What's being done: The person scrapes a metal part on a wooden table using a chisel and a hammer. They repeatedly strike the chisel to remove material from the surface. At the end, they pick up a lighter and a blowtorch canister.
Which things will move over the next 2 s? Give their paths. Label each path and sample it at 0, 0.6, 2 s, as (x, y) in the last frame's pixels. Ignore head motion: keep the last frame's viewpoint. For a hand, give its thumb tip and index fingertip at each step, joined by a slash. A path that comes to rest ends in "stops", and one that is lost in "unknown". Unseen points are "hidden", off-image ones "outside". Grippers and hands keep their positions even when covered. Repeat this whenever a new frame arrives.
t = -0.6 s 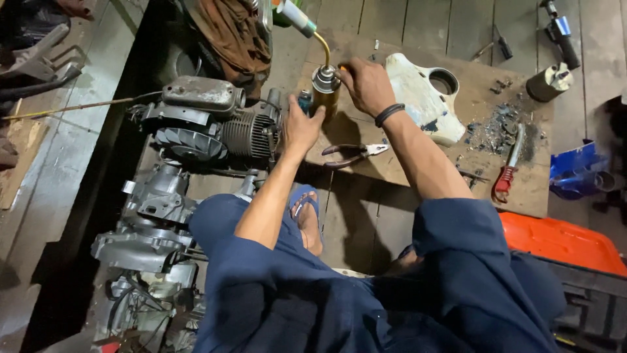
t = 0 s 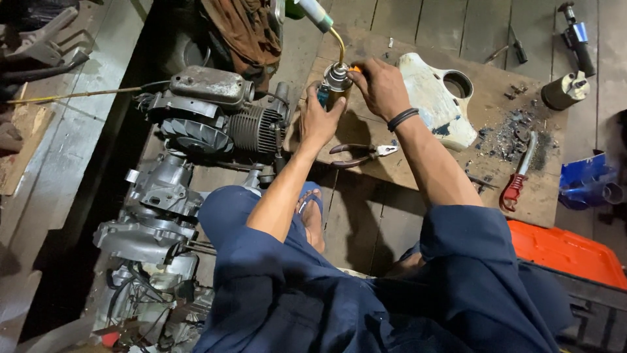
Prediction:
gas canister blowtorch with orange knob: (336, 80) (339, 76) (520, 156)
small blue lighter: (322, 94) (303, 85) (460, 46)
left hand: (342, 99)/(322, 83) (308, 84)/(304, 80) (454, 35)/(449, 62)
right hand: (349, 71)/(354, 66) (324, 89)/(349, 58) (495, 167)/(543, 141)

